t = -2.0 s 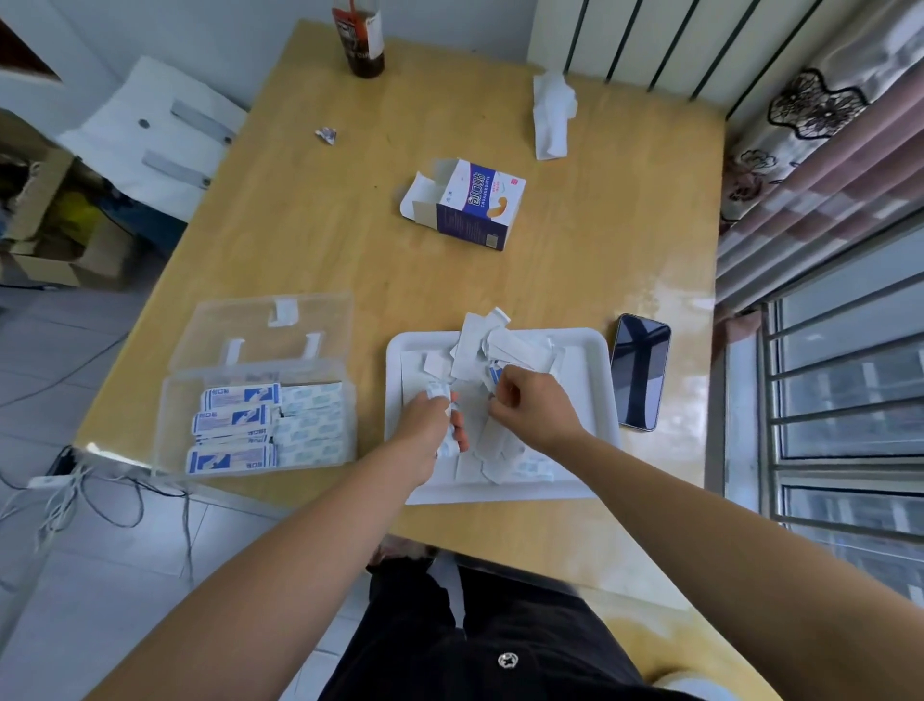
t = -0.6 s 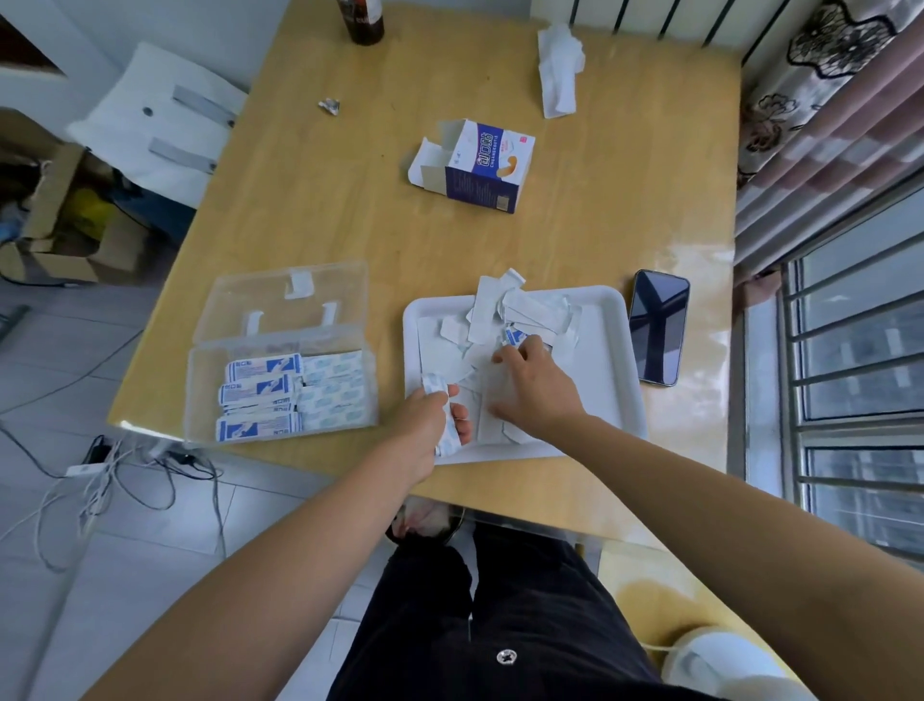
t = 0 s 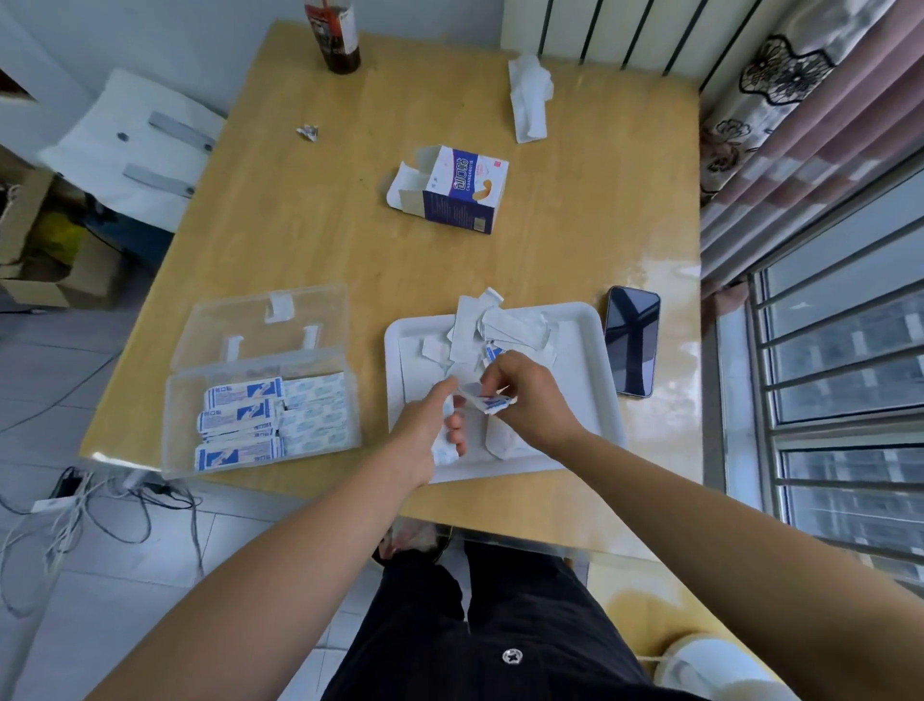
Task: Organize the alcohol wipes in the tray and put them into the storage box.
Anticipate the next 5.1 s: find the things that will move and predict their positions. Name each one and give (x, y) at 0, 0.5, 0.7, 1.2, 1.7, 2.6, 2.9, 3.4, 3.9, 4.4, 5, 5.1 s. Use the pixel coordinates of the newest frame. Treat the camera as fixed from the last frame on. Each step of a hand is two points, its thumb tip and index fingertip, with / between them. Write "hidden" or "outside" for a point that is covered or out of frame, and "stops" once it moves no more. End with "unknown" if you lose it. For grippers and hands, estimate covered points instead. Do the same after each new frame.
stack of white and pale blue wipe packets: (445, 434) (438, 409) (426, 410) (437, 398) (447, 379) (451, 374) (452, 372) (443, 364) (459, 373) stops
blue and white wipe packet: (488, 400) (485, 414) (480, 436) stops
small bunch of white wipe packets: (515, 328) (515, 328) (515, 328) (506, 337) (502, 352) (504, 364) (503, 360) (508, 358) (505, 361) (507, 364) stops
left hand: (458, 387)/(461, 405) (460, 394)/(457, 398) (434, 398)/(442, 394) (449, 386)/(455, 383) (471, 366)/(467, 371) (467, 369)/(471, 364) (466, 358)/(475, 356) (441, 352)/(453, 338) (482, 361)/(484, 366) (489, 360)/(489, 362) stops
right hand: (496, 405)/(489, 397) (485, 412)/(485, 397) (487, 409)/(483, 404) (513, 348)/(521, 324) (497, 357)/(497, 361) (494, 378)/(480, 379) (491, 379)/(481, 374) (496, 371)/(481, 369) (497, 372)/(491, 361) (501, 373)/(495, 367) stops

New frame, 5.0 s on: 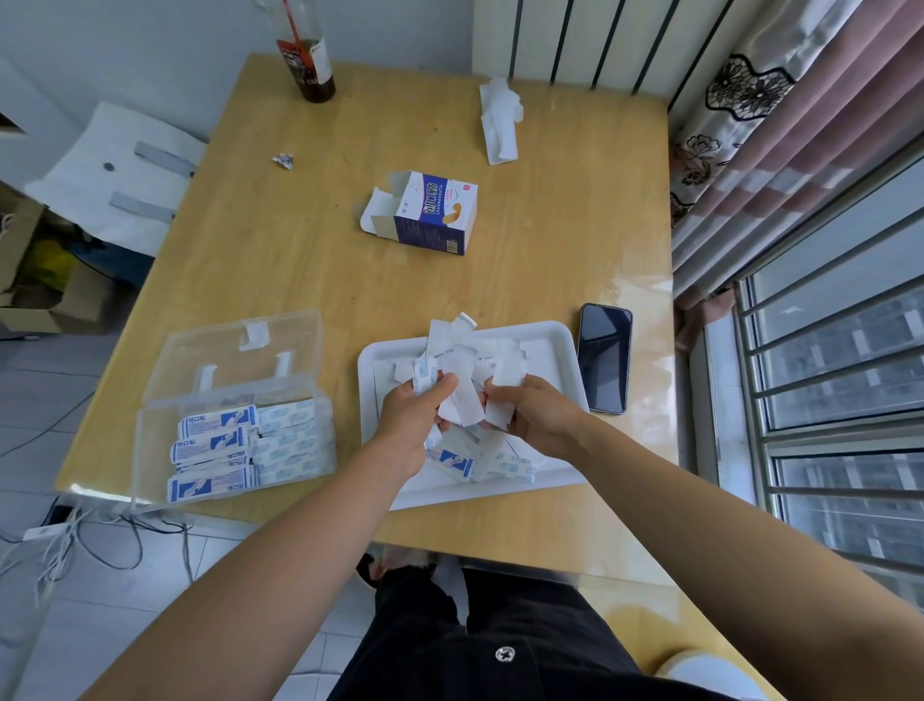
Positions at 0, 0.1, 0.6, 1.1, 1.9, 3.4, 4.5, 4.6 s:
stack of white and pale blue wipe packets: (429, 396) (432, 396) (421, 391) (424, 393) (454, 392) (489, 375) (178, 483) (98, 502)
left hand: (456, 378)/(454, 377) (458, 380)/(458, 381) (455, 377)/(459, 385) (445, 369)/(462, 369) (446, 367)/(465, 381) (470, 404)/(465, 401) (351, 378)/(358, 378) (332, 376)/(336, 360)
right hand: (482, 391)/(469, 386) (476, 396)/(466, 393) (454, 388)/(456, 396) (451, 394)/(454, 396) (477, 395)/(464, 376) (501, 410)/(500, 401) (405, 371)/(407, 388) (376, 368)/(378, 384)

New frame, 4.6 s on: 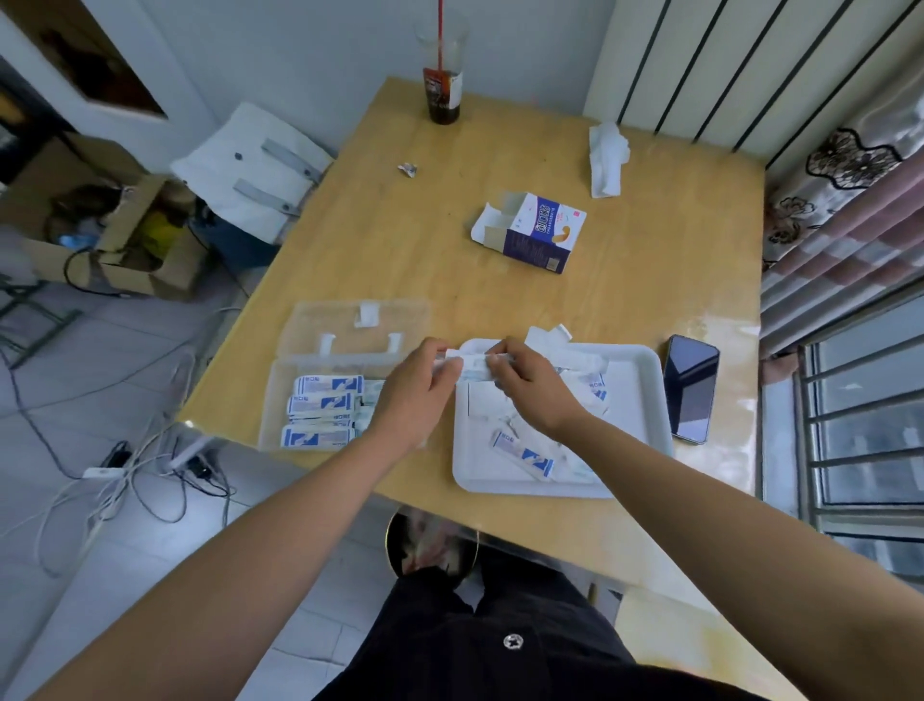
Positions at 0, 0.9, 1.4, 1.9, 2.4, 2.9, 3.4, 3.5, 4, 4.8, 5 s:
stack of white and pale blue wipe packets: (474, 366) (374, 375) (380, 369) (377, 385) (395, 385) stops
second stack of white wipe packets: hidden hidden hidden hidden hidden hidden hidden hidden hidden (525, 379) (503, 389)
left hand: (453, 356)/(453, 345) (378, 386)/(374, 365) (360, 360)/(368, 363) (359, 383)/(351, 376) (373, 380)/(368, 373) (378, 389)/(369, 388) (378, 356)/(383, 355) (426, 353)/(434, 355) (497, 404)/(494, 394) (520, 381)/(528, 380) (501, 386)/(518, 376)
right hand: (493, 355)/(490, 371) (382, 362)/(395, 375) (392, 351)/(406, 366) (426, 353)/(437, 356) (423, 378)/(430, 374) (425, 377)/(429, 374) (459, 370)/(457, 372) (497, 376)/(491, 375) (534, 414)/(551, 406) (546, 384)/(562, 382) (544, 384)/(563, 386)

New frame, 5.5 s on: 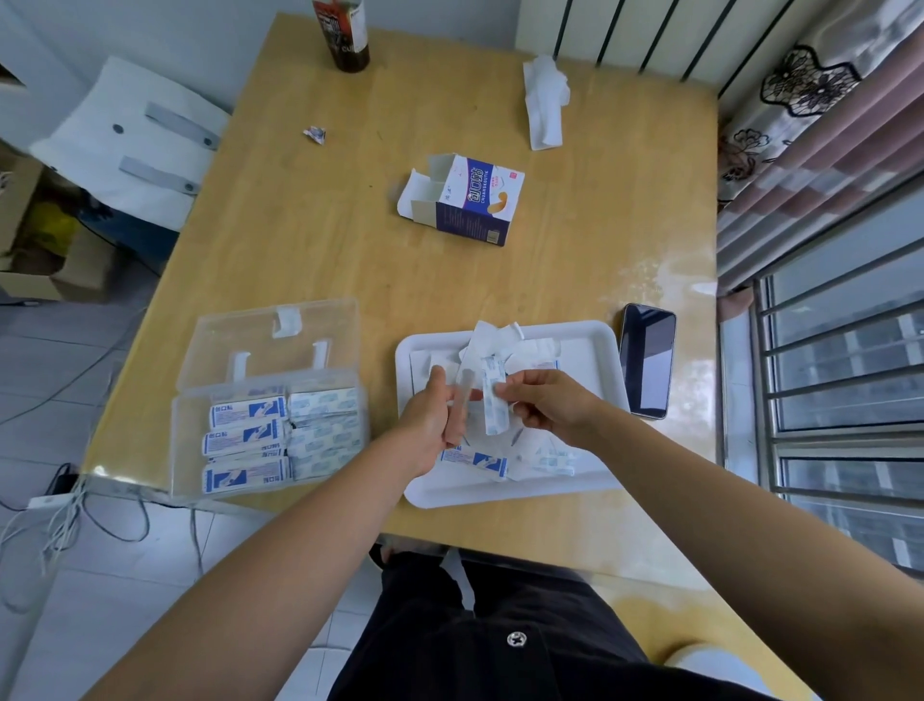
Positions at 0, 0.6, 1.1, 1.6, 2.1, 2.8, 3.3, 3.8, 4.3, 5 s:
second stack of white wipe packets: (459, 405) (450, 386) (461, 398) (443, 398) (460, 405) (470, 397) (485, 400) (475, 394) (427, 417) (407, 408)
left hand: (438, 366)/(479, 395) (452, 394)/(433, 375) (461, 379)/(446, 395) (434, 390)/(444, 387) (455, 397)/(467, 386) (464, 382)/(476, 373) (483, 362)/(495, 378) (471, 380)/(476, 377) (418, 409)/(435, 394) (418, 415)/(425, 402)
right hand: (494, 392)/(506, 395) (521, 390)/(528, 395) (519, 344)/(525, 348) (480, 347)/(478, 355) (505, 391)/(506, 383) (548, 346)/(554, 363) (518, 370)/(525, 370) (499, 400)/(504, 391) (471, 393)/(478, 399) (465, 382)/(483, 375)

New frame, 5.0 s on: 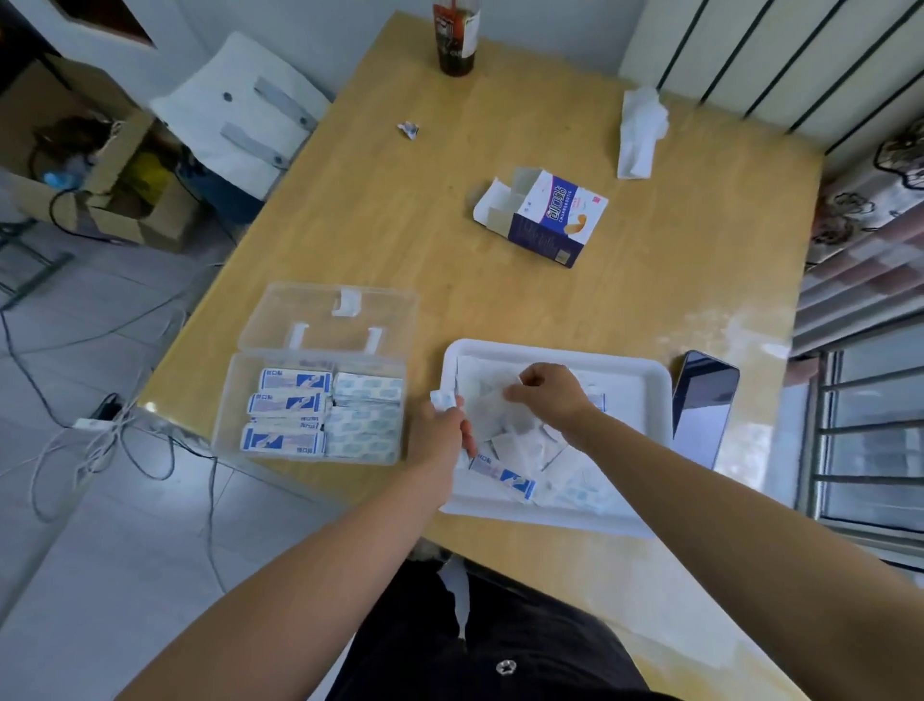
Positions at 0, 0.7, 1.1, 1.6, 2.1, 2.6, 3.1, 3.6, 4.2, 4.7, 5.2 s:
second stack of white wipe packets: (446, 409) (472, 460) (491, 468) (502, 424) (507, 421) (518, 426) (454, 417) (442, 424) (454, 408) (485, 415) (480, 433)
few long white wipe packets: hidden hidden hidden hidden hidden hidden hidden hidden (503, 394) (535, 407) (546, 400)
left hand: (456, 419)/(465, 407) (503, 416)/(514, 422) (522, 427)/(517, 432) (530, 424)/(516, 429) (530, 419)/(520, 422) (546, 421)/(536, 423) (464, 426)/(458, 422) (451, 434)/(441, 421) (460, 417)/(459, 416) (505, 410)/(494, 421) (489, 380)/(501, 405)
right hand: (508, 395)/(529, 393) (526, 402)/(537, 401) (527, 394)/(526, 400) (561, 406)/(582, 412) (576, 406)/(571, 409) (563, 421)/(563, 416) (538, 388)/(542, 376) (465, 412)/(503, 393) (487, 408)/(495, 404) (520, 418)/(517, 405) (537, 408)/(531, 394)

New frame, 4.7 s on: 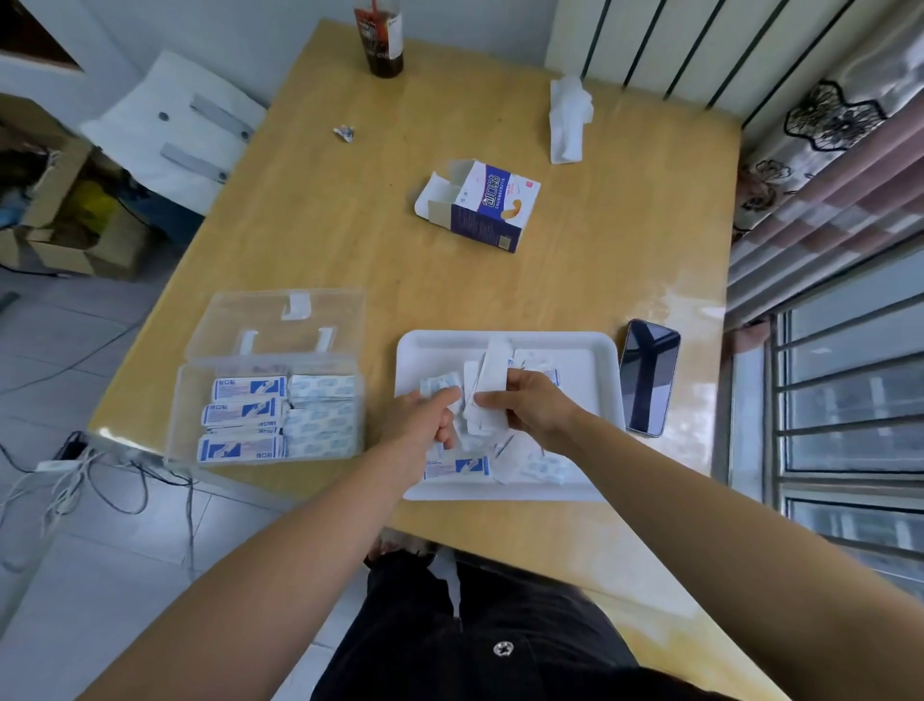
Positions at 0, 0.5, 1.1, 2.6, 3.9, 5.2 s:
second stack of white wipe packets: (440, 400) (437, 419) (449, 401) (445, 392) (452, 402) (447, 407)
few long white wipe packets: (488, 387) (499, 379) (502, 382) (497, 384) (479, 409) (472, 397)
left hand: (460, 393)/(449, 405) (441, 367)/(456, 390) (470, 384)/(471, 392) (469, 389)/(461, 402) (453, 403)/(472, 397) (446, 385)/(458, 391)
right hand: (474, 399)/(472, 388) (490, 389)/(484, 376) (488, 397)/(484, 383) (491, 399)/(483, 390) (462, 400)/(480, 416) (468, 392)/(477, 398)

